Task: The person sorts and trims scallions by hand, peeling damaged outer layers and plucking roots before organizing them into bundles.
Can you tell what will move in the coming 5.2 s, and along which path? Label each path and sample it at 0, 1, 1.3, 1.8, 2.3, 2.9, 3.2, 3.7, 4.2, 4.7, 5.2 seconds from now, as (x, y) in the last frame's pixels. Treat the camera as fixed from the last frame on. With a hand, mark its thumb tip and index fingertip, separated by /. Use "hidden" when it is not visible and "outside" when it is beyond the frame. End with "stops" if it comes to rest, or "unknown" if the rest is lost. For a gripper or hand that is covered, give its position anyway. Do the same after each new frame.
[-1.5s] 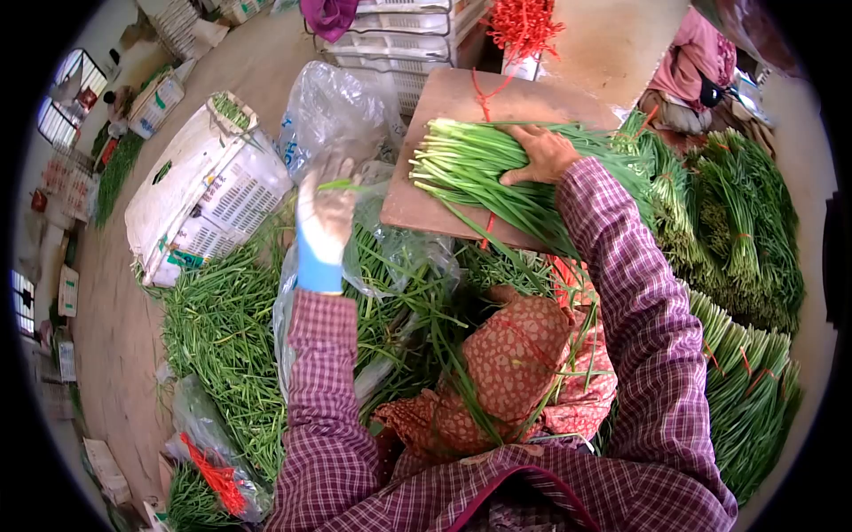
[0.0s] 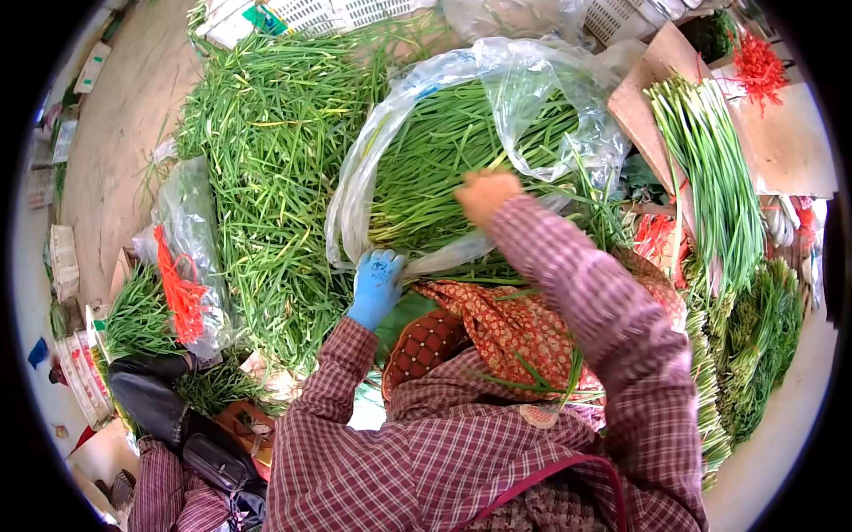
clear plastic bag of scallions: (466, 153) (463, 156) (465, 161) (479, 149) (526, 121) (532, 115) (504, 110) stops
small handful of scallions: hidden (456, 216) (464, 173) (553, 213) (581, 208) (606, 194) (607, 205) (608, 196) (600, 204) (567, 205) (506, 124)
large bunch of scallions: (433, 186) (433, 186) (433, 186) (433, 186) (433, 186) (433, 186) (433, 186) (545, 135) (490, 144) (430, 153) (454, 145)
left hand: (404, 271)/(404, 262) (387, 227)/(388, 204) (393, 268)/(401, 246) (450, 221)/(455, 206) (572, 69)/(565, 38) outside (576, 130)/(570, 121) (584, 168)/(584, 122) (491, 157)/(478, 143) (418, 173)/(420, 159) (452, 164)/(456, 154)
right hand: (477, 209)/(470, 198) (424, 235)/(412, 226) (441, 167)/(444, 162) (546, 206)/(549, 197) (557, 198)/(558, 174) (615, 147)/(605, 149) (633, 147)/(621, 153) (630, 149)/(617, 154) (629, 144)/(620, 151) (528, 190)/(522, 206) (475, 124)/(508, 94)

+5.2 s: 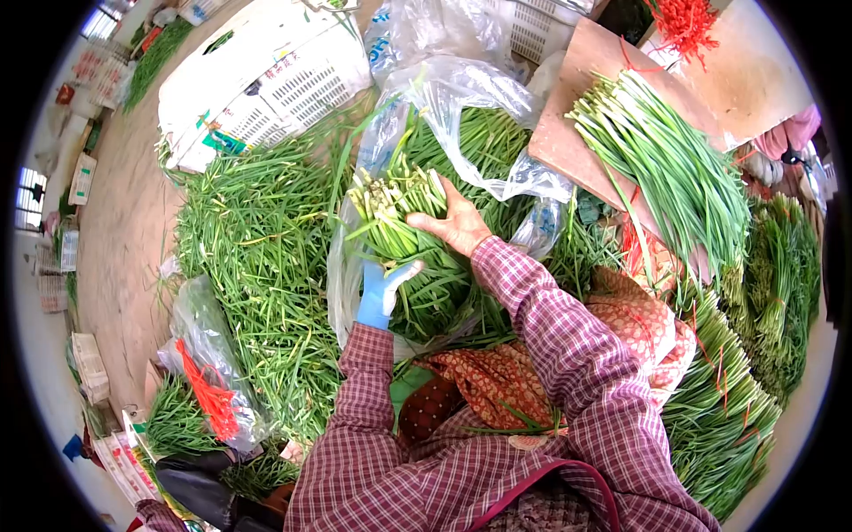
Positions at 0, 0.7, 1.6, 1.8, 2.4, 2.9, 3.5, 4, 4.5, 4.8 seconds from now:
large bunch of scallions: (399, 239) (404, 234) (398, 206) (410, 209) (410, 209) (410, 209) (410, 209) (410, 209) hidden hidden
bunch of scallions: hidden (448, 210) (465, 227) (470, 238) (632, 382) (651, 365) (686, 359) (660, 378) (535, 306) (558, 308)
left hand: (404, 256)/(407, 244) (411, 260)/(412, 244) (415, 208)/(404, 185) (440, 177)/(461, 173) (461, 245)/(462, 232) (576, 234)/(554, 214) (675, 344)/(675, 221) (597, 417)/(603, 366) (521, 359)/(519, 314) (539, 371)/(532, 315)
right hand: (406, 221)/(438, 172) (433, 200)/(466, 167) (448, 204)/(454, 191) (458, 212)/(463, 198) (609, 405)/(623, 369) (687, 342)/(695, 326) (745, 323)/(748, 275) (772, 314)/(765, 289) (708, 345)/(683, 321) (732, 319)/(726, 275)

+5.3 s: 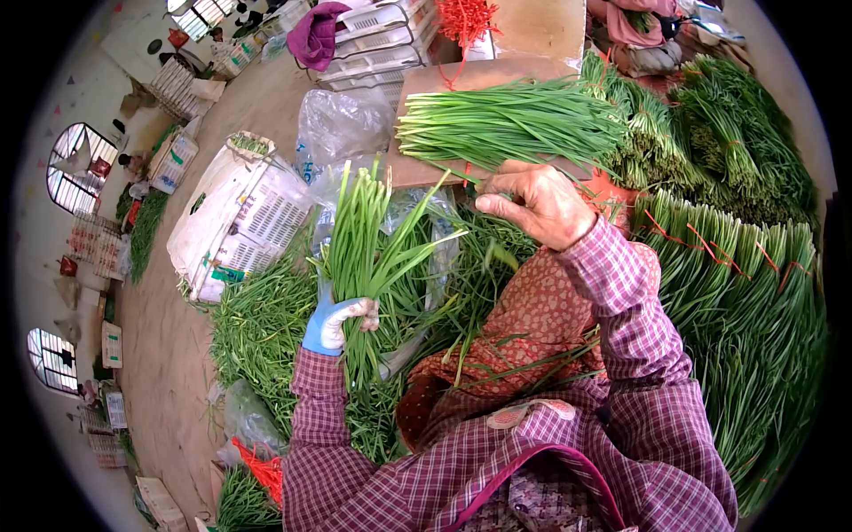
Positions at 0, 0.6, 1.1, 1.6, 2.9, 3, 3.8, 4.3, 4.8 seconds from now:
bunch of scallions: (359, 266) (373, 276) (350, 284) (318, 284) (357, 280) (364, 277) (380, 281) stops
a few scallion stalks: (413, 253) (428, 278) (410, 274) (360, 252) (405, 244) (405, 240) (480, 227) (446, 248) (447, 250)
left hand: (360, 304)/(371, 289) (373, 319)/(387, 309) (353, 320)/(368, 318) (319, 309)/(336, 306) (363, 310)/(382, 301) (366, 307)/(386, 311) (395, 300)/(396, 262) (402, 300)/(405, 283) (390, 298)/(401, 288)
right hand: (486, 205)/(490, 195) (407, 202)/(394, 179) (539, 89)/(533, 86) (458, 278)/(456, 249) (436, 203)/(415, 202) (437, 187)/(417, 185) (441, 162)/(455, 159) (390, 229)/(407, 202) (403, 226)/(410, 205)

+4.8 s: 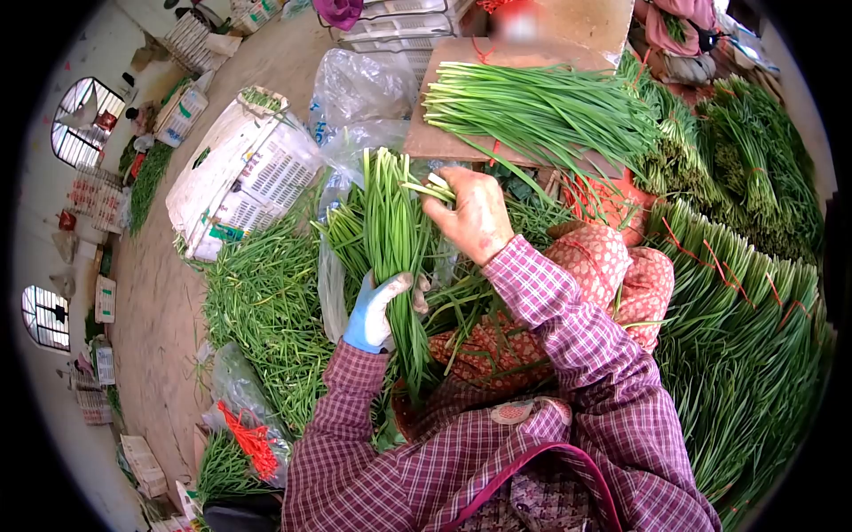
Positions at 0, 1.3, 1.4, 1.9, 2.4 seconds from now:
bunch of scallions: (393, 253) (387, 254) (385, 254) (395, 241) (465, 210)
a few scallion stalks: (473, 233) (481, 228) (494, 221) (485, 219) hidden
left hand: (402, 277)/(414, 267) (402, 287)/(405, 281) (394, 284)/(402, 275) (416, 264)/(416, 257) (468, 265)/(426, 207)
right hand: (427, 201)/(437, 179) (441, 196)/(451, 174) (457, 185)/(466, 163) (442, 167)/(447, 157) (447, 145)/(447, 141)

